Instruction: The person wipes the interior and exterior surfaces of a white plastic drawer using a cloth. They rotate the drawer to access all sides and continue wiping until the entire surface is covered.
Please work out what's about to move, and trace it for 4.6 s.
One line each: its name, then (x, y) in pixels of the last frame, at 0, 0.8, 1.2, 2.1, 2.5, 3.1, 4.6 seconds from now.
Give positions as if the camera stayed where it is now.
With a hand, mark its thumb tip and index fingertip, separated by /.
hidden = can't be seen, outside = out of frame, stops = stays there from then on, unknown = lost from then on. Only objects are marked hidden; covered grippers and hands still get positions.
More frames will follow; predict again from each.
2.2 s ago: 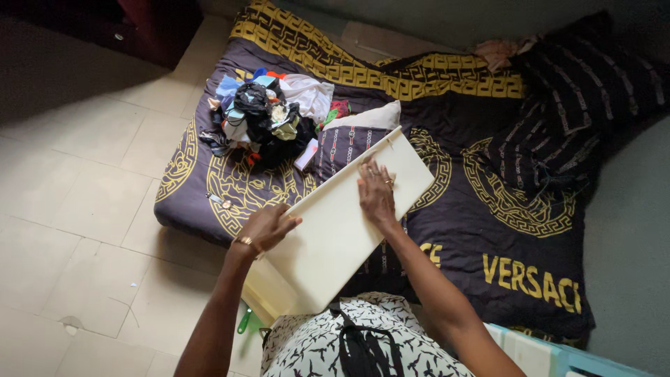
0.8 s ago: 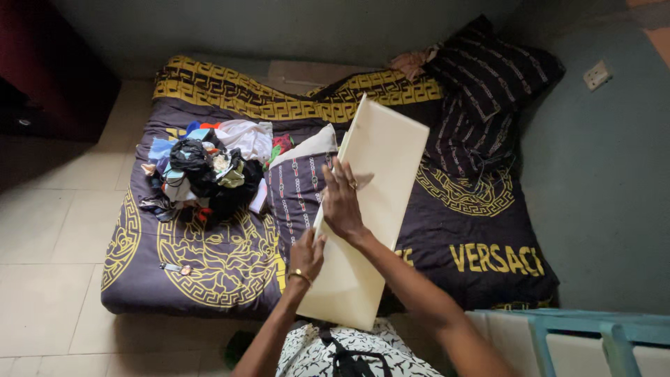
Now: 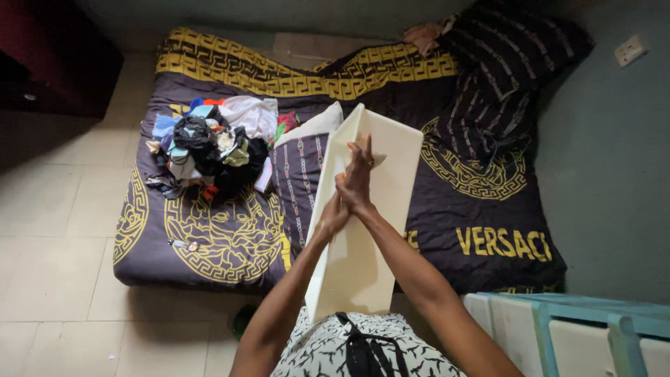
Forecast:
white plastic drawer: (364, 209) (373, 199) (383, 211) (368, 211) (364, 213) (355, 203) (409, 216)
beige wiping cloth: (364, 157) (417, 186) (410, 191) (360, 161) (348, 162) (349, 193) (416, 223)
left hand: (352, 209)/(344, 198) (370, 219)/(359, 208) (359, 217)/(354, 214) (334, 217)/(338, 204) (327, 217)/(334, 208) (318, 215)/(324, 206) (371, 225)/(373, 216)
right hand: (344, 173)/(352, 143) (416, 172)/(429, 164) (403, 181)/(411, 173) (346, 158)/(359, 152) (333, 167)/(343, 159) (345, 175)/(353, 166) (395, 239)/(402, 216)

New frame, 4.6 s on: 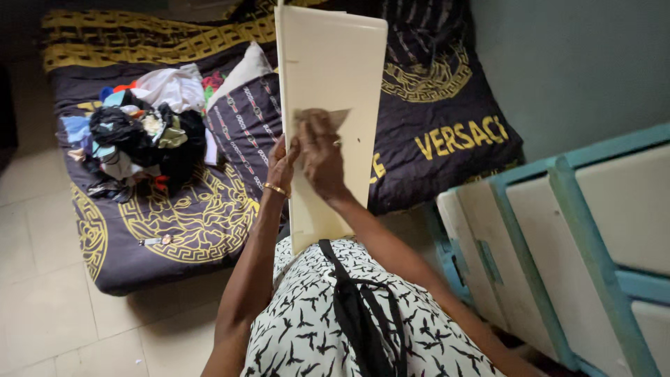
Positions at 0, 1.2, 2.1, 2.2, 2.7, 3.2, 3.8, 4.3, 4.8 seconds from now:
white plastic drawer: (329, 126) (311, 129) (298, 133) (296, 132) (295, 135) (293, 133) (281, 130) (283, 88) (273, 98)
beige wiping cloth: (320, 121) (325, 154) (318, 172) (316, 159) (291, 50) (270, 63) (261, 58) (284, 57) (259, 104)
left hand: (297, 147)/(297, 138) (282, 151)/(285, 151) (266, 149)/(271, 157) (267, 149)/(271, 158) (261, 148)/(267, 163) (254, 145)/(263, 161) (177, 63)/(229, 46) (209, 65)/(239, 81) (217, 101)/(239, 115)
right hand: (309, 145)/(303, 119) (299, 186)/(295, 153) (319, 206)/(315, 187) (315, 192)/(312, 170) (230, 89)/(236, 31) (204, 72)/(198, 21) (209, 64)/(196, 16) (206, 54)/outside (237, 93)/(226, 59)

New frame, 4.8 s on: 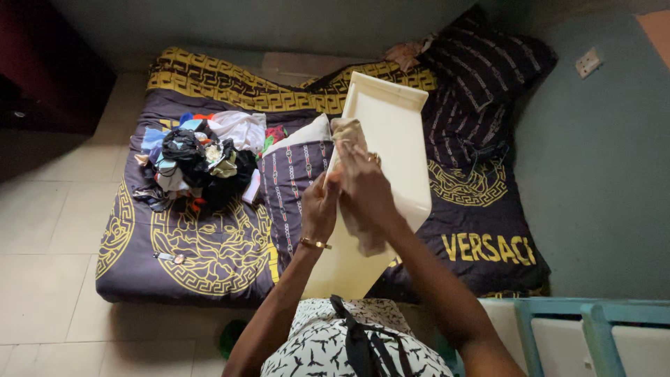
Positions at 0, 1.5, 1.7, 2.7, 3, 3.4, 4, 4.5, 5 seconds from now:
white plastic drawer: (375, 188) (358, 198) (351, 196) (371, 200) (362, 200) (355, 202) (368, 202) (384, 214) (378, 209)
beige wiping cloth: (358, 188) (352, 211) (372, 210) (387, 204) (363, 204) (356, 204) (388, 210) (428, 189) (455, 202)
left hand: (331, 179)/(336, 191) (316, 202)/(313, 204) (310, 200)/(308, 203) (355, 173)/(350, 170) (336, 197)/(326, 184) (339, 171)/(329, 166) (350, 170)/(343, 169) (367, 182)/(357, 179) (358, 180)/(350, 178)
right hand: (344, 174)/(345, 145) (337, 209)/(341, 180) (374, 180)/(379, 159) (400, 170)/(392, 148) (358, 143)/(354, 115) (355, 143)/(355, 114) (410, 163)/(412, 144) (401, 158)/(396, 134) (468, 197)/(462, 187)

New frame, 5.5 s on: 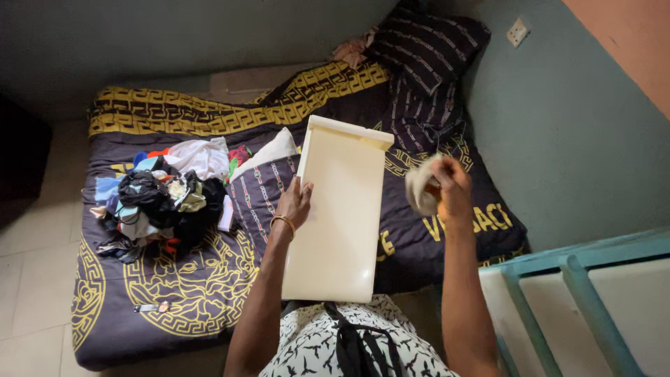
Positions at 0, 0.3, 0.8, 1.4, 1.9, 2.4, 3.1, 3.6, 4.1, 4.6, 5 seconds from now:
beige wiping cloth: (423, 186) (374, 148) (364, 142) (374, 150) (365, 156) (375, 155) (379, 154) (377, 149) (385, 157) (389, 157) (430, 188)
right hand: (434, 167)/(433, 162) (341, 162)/(355, 137) (357, 147)/(354, 139) (333, 148)/(356, 137) (331, 163)/(349, 140) (327, 156)/(352, 132) (330, 166)/(350, 131) (365, 141)/(407, 125) (375, 143)/(385, 142) (382, 157)/(392, 160) (442, 177)/(446, 180)

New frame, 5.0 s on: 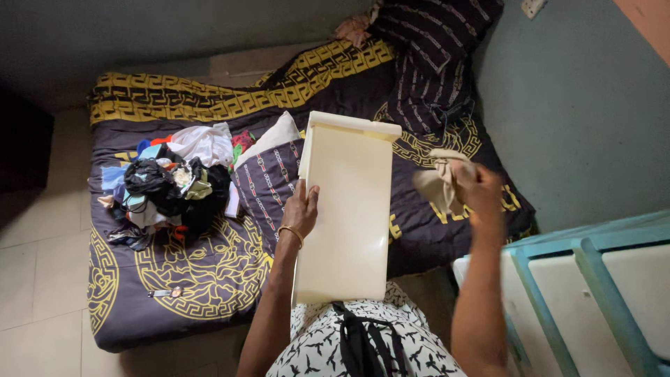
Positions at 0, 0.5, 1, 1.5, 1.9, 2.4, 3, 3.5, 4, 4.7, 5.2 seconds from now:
beige wiping cloth: (442, 180) (433, 196) (388, 147) (383, 154) (390, 150) (384, 148) (387, 147) (386, 161) (386, 151) (393, 166) (391, 169)
left hand: (316, 189)/(309, 185) (316, 190)/(309, 189) (314, 191)/(304, 184) (315, 191)/(308, 188) (316, 190)/(310, 190) (317, 192)/(310, 190) (318, 192)/(310, 191) (317, 192)/(309, 190) (322, 194)/(313, 192) (330, 196)/(320, 193) (307, 191)/(299, 189)
right hand: (455, 168)/(459, 172) (452, 182)/(460, 198) (365, 165)/(374, 156) (365, 181)/(370, 154) (372, 172)/(370, 151) (379, 155)/(387, 142) (381, 138)/(391, 131) (374, 135)/(385, 128) (380, 139)/(392, 127) (395, 137)/(399, 137) (384, 158)/(395, 133)

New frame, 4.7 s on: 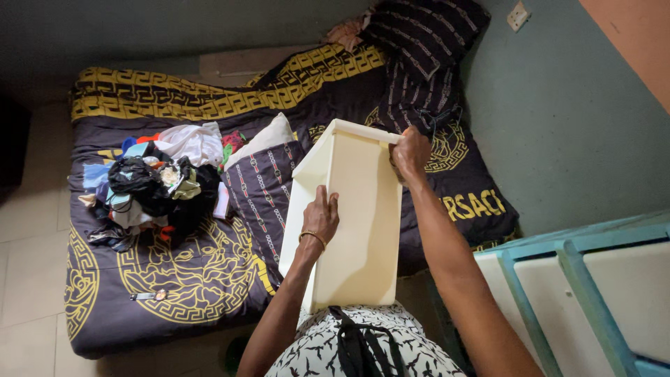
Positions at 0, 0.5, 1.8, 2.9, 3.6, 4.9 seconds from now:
white plastic drawer: (348, 216) (343, 206) (305, 202) (309, 205) (331, 207) (300, 199)
beige wiping cloth: (398, 168) (397, 170) (352, 184) (369, 158) (385, 155) (396, 185)
left hand: (336, 196)/(325, 192) (313, 190)/(304, 187) (265, 181)/(261, 182) (274, 183)/(271, 185) (299, 187)/(293, 187) (261, 177)/(254, 182)
right hand: (400, 138)/(405, 139) (390, 159)/(402, 135) (353, 170)/(354, 168) (355, 161)/(347, 135) (380, 155)/(384, 154) (392, 171)/(398, 169)

